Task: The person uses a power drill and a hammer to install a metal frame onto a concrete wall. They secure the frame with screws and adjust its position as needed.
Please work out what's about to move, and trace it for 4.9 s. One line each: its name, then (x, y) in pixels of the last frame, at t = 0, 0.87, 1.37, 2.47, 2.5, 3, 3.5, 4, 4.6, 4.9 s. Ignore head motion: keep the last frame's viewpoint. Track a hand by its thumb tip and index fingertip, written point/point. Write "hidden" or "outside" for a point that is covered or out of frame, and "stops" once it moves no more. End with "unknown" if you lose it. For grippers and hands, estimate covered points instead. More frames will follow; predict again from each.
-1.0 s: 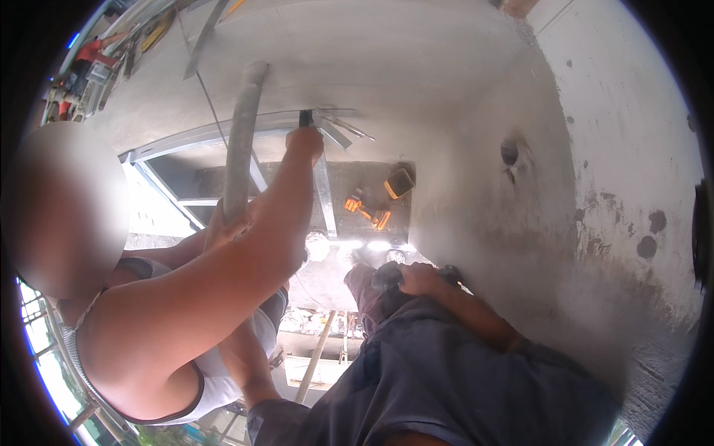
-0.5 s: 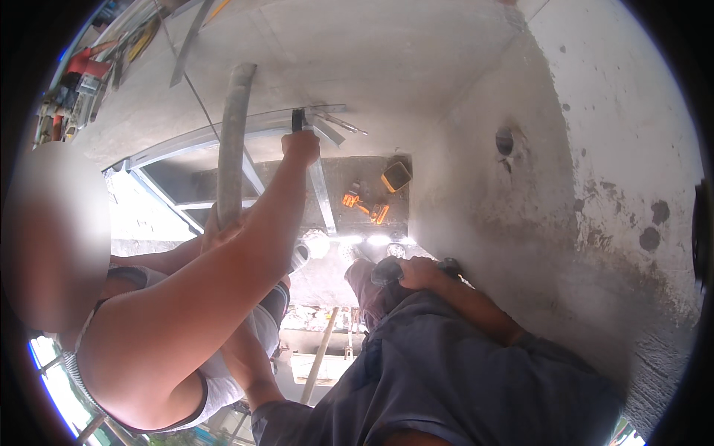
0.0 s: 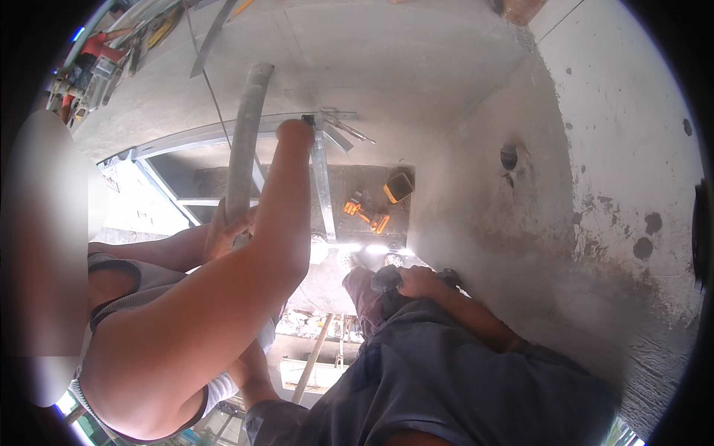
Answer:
teal cordless drill: (392, 280) (402, 281) (398, 279) (396, 272) (395, 272) (405, 240) (407, 230) (381, 241) (331, 202) (325, 183)
left hand: (309, 148)/(310, 143) (329, 156)/(324, 156) (330, 156)/(322, 153) (262, 211)/(250, 190) (263, 211)/(251, 190) (266, 209)/(253, 189) (269, 206)/(262, 183) (262, 197)/(272, 178) (322, 172)/(334, 179) (314, 154)/(327, 162)
right hand: (401, 289)/(403, 273) (407, 289)/(407, 274) (406, 288)/(404, 272) (403, 284)/(402, 265) (402, 284)/(403, 265) (400, 258)/(405, 248) (400, 250)/(407, 246) (374, 257)/(382, 244) (335, 207)/(340, 180) (329, 185)/(334, 162)

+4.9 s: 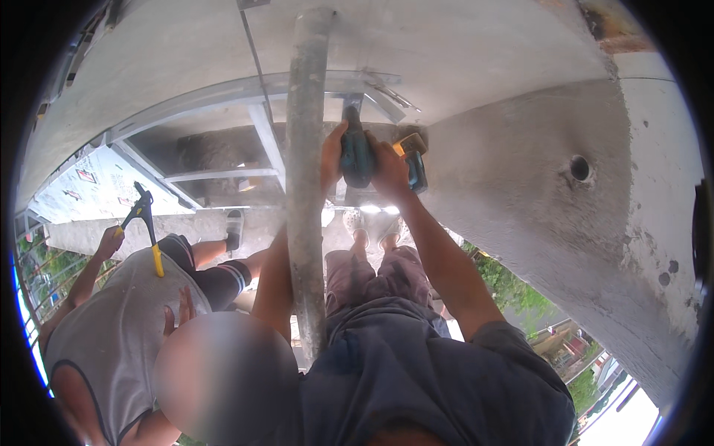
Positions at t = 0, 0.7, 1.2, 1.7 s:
left hand: (341, 122)/(354, 130) (349, 124)/(351, 138) (362, 133)/(365, 143) (360, 129)/(363, 138)

